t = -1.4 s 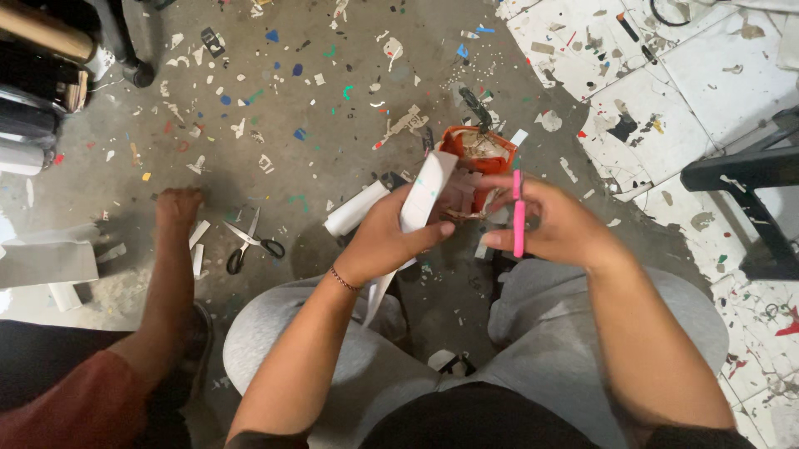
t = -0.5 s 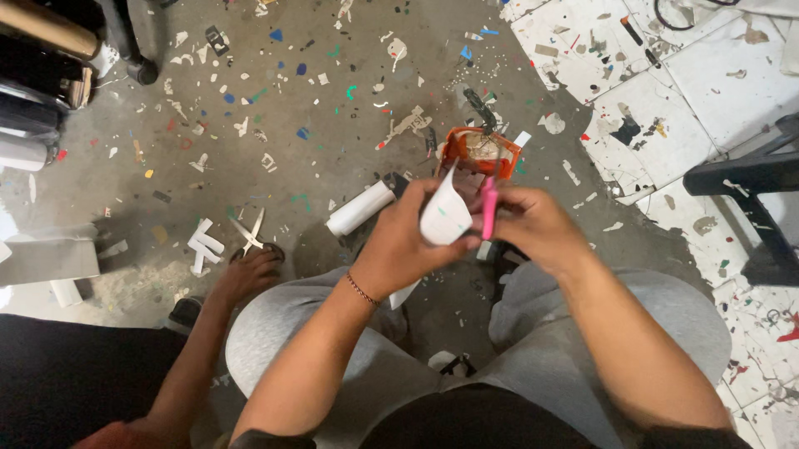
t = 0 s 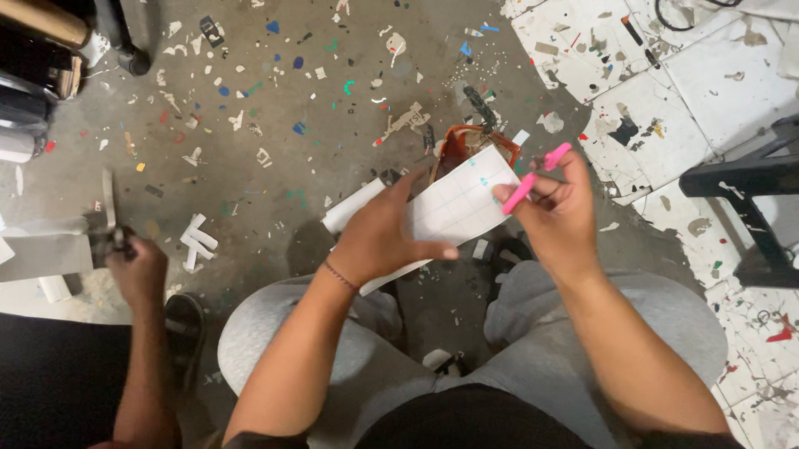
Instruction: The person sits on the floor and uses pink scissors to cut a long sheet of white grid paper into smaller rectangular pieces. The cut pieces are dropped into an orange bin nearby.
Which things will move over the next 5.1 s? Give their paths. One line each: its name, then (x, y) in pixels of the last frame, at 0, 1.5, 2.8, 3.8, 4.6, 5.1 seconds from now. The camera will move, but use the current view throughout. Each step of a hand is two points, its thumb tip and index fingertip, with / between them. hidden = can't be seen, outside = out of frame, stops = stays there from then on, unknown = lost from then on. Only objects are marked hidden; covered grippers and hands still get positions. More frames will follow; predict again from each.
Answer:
pink-handled scissors: (537, 175) (466, 229) (471, 224) (479, 225) (499, 219) (495, 206)
long sheet of white grid paper: (447, 215) (402, 197) (408, 200) (417, 217) (437, 211) (438, 209)
left hand: (448, 250)/(425, 175) (398, 193)/(382, 193) (403, 201)/(386, 198) (416, 218)/(401, 208) (436, 216)/(427, 205) (438, 212)/(430, 197)
right hand: (502, 194)/(533, 166) (468, 258)/(455, 270) (476, 258)/(470, 271) (480, 256)/(479, 268) (491, 242)/(490, 254) (496, 225)/(492, 244)

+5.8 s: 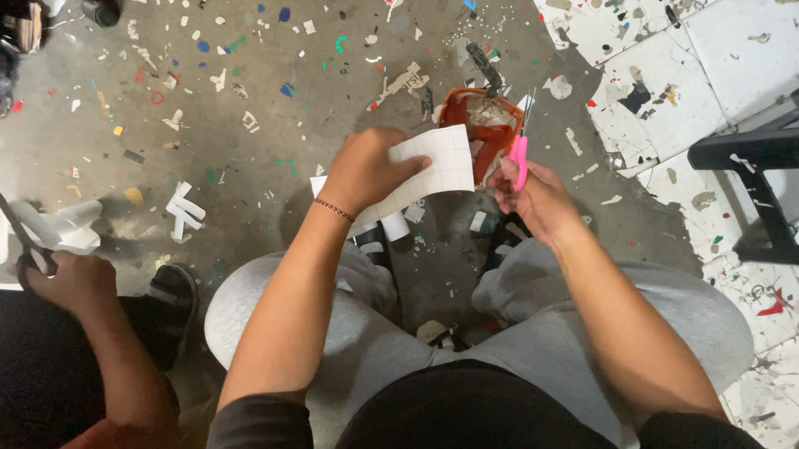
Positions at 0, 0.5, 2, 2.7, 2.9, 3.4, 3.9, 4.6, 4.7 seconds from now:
pink-handled scissors: (522, 142) (466, 205) (473, 201) (473, 204) (474, 201) (477, 204) (487, 200) (494, 189) (499, 180)
long sheet of white grid paper: (418, 173) (407, 163) (409, 173) (410, 169) (413, 173) (419, 187) (422, 195) (422, 193) (422, 188)
left hand: (425, 163)/(410, 153) (413, 151)/(387, 153) (416, 164)/(398, 158) (416, 161)/(400, 158) (420, 169)/(404, 163) (432, 184)/(409, 177) (440, 192)/(427, 182) (447, 186)/(434, 175) (445, 177)/(425, 170)
right hand: (509, 164)/(498, 176) (469, 233)/(464, 231) (472, 229)/(468, 245) (475, 236)/(476, 246) (474, 233)/(479, 246) (476, 233)/(475, 246) (485, 227)/(483, 245) (492, 217)/(491, 228) (500, 200)/(495, 222)

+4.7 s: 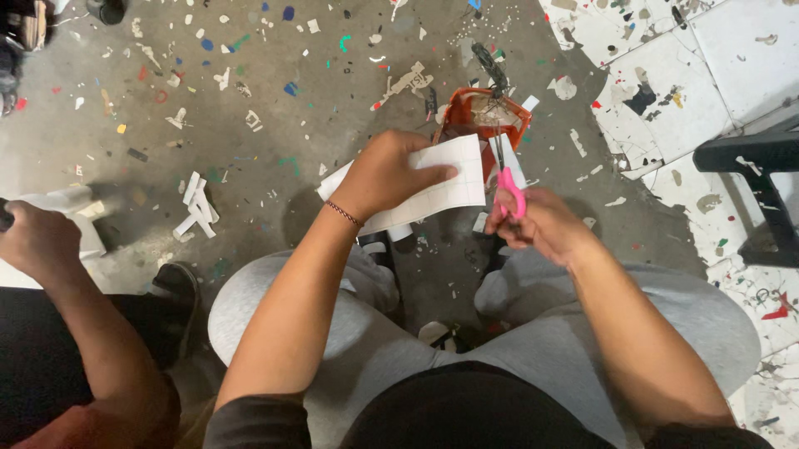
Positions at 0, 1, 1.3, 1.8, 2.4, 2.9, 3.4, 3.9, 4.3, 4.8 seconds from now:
pink-handled scissors: (504, 177) (492, 202) (489, 204) (487, 205) (488, 205) (490, 207) (494, 211) stops
long sheet of white grid paper: (426, 183) (414, 194) (410, 192) (411, 193) (409, 192) (414, 202) (419, 216) (423, 225) (421, 228) (423, 233)
left hand: (449, 173)/(429, 166) (431, 163)/(419, 166) (426, 163)/(416, 165) (428, 163)/(412, 168) (426, 163)/(415, 167) (436, 174)/(431, 177) (445, 191)/(432, 194) (452, 202)/(445, 201) (454, 203)/(444, 202) (455, 214)/(446, 209)
right hand: (505, 197)/(499, 219) (494, 237)/(502, 244) (494, 235)/(497, 245) (495, 238)/(499, 248) (495, 244)/(497, 245) (495, 244)/(496, 245) (497, 246)/(497, 246) (499, 242)/(493, 240) (497, 246)/(494, 246) (494, 249)/(485, 244)

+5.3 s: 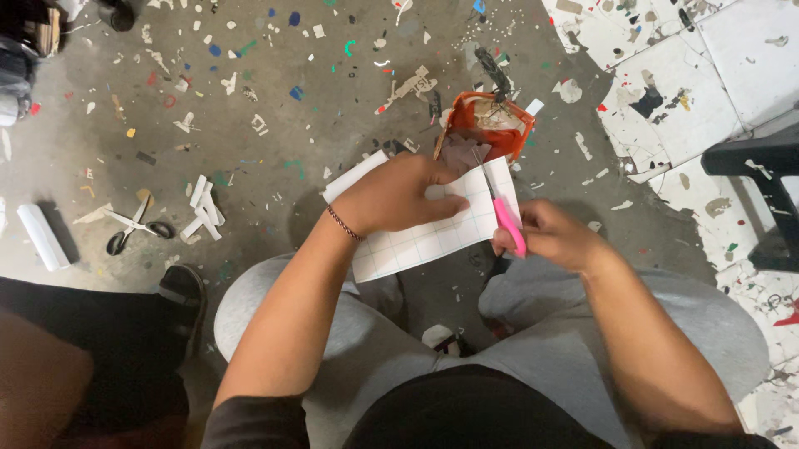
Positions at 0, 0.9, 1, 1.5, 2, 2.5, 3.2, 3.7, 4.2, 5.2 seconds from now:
pink-handled scissors: (498, 206) (506, 180) (533, 165) (587, 146) (570, 144) (502, 196) (504, 192) (504, 190) (507, 189) (525, 182)
long sheet of white grid paper: (427, 227) (438, 226) (460, 210) (489, 166) (471, 164) (441, 120) (451, 138) (447, 134) (453, 140) (465, 160)
left hand: (462, 207)/(451, 199) (462, 208)/(473, 166) (458, 221)/(468, 166) (446, 166)/(448, 158) (424, 157)/(433, 156) (389, 134)/(393, 119) (399, 146)/(406, 141) (395, 144)/(404, 137) (403, 149)/(413, 144) (418, 162)/(427, 162)
right hand: (502, 237)/(496, 241) (501, 202)/(519, 163) (515, 185)/(542, 156) (550, 164)/(579, 140) (535, 165)/(564, 143) (503, 225)/(489, 233) (498, 227)/(489, 233) (496, 226)/(498, 235) (500, 222)/(495, 228) (512, 210)/(502, 223)

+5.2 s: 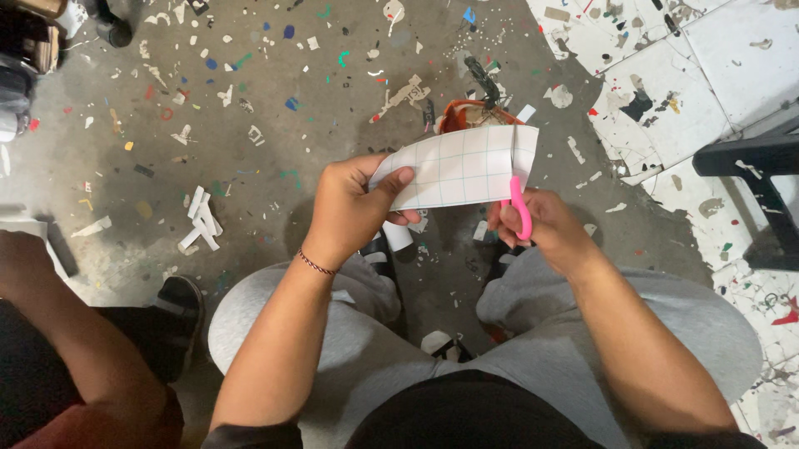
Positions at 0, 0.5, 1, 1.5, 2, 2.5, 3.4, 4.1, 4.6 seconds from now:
pink-handled scissors: (516, 187) (517, 183) (504, 157) (485, 182) (473, 185) (475, 183) stops
long sheet of white grid paper: (454, 167) (454, 172) (446, 164) (413, 119) (431, 139) (432, 136) (439, 143) stops
left hand: (408, 170)/(418, 170) (412, 174)/(421, 176) (415, 158)/(424, 159) (379, 130)/(384, 124) (399, 145)/(410, 142) (398, 143)/(409, 142) (407, 148)/(414, 151) (410, 153)/(414, 160) (410, 153)/(415, 158)
right hand: (503, 215)/(496, 229) (506, 212)/(499, 224) (494, 179)/(493, 202) (477, 207)/(478, 223) (468, 212)/(469, 229) (473, 209)/(472, 227) (477, 215)/(474, 220) (480, 214)/(474, 210) (479, 213)/(473, 211)

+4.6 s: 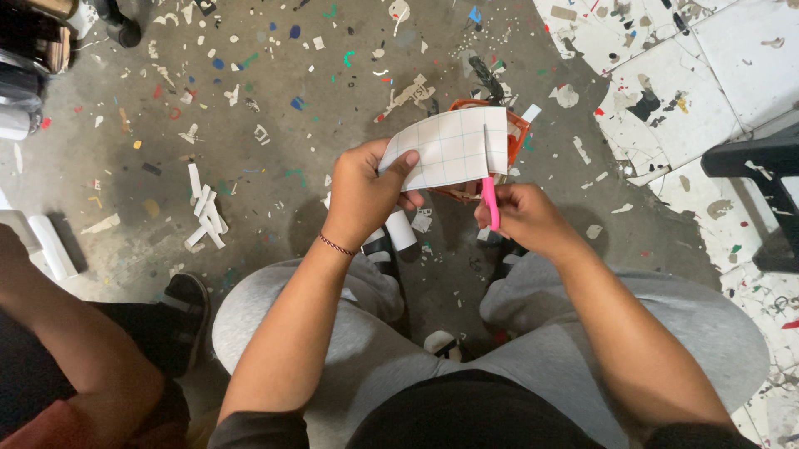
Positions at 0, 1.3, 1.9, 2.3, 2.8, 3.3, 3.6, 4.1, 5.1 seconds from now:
pink-handled scissors: (488, 182) (498, 168) (487, 175) (469, 190) (472, 191) (472, 190) (471, 189) (471, 189) (482, 186)
long sheet of white grid paper: (447, 147) (456, 159) (429, 135) (442, 142) (440, 142) (441, 140) (440, 139) (440, 142) (453, 159)
left hand: (416, 154)/(421, 159) (433, 159)/(438, 163) (409, 140)/(413, 139) (419, 147)/(426, 150) (419, 146)/(426, 152) (420, 145)/(425, 152) (420, 145)/(423, 147) (422, 148)/(423, 153) (436, 164)/(437, 168)
right hand: (485, 214)/(479, 213) (489, 190)/(489, 210) (479, 194)/(480, 217) (467, 216)/(466, 231) (468, 215)/(469, 232) (469, 215)/(469, 230) (473, 222)/(475, 229) (466, 219)/(469, 226) (477, 215)/(474, 217)

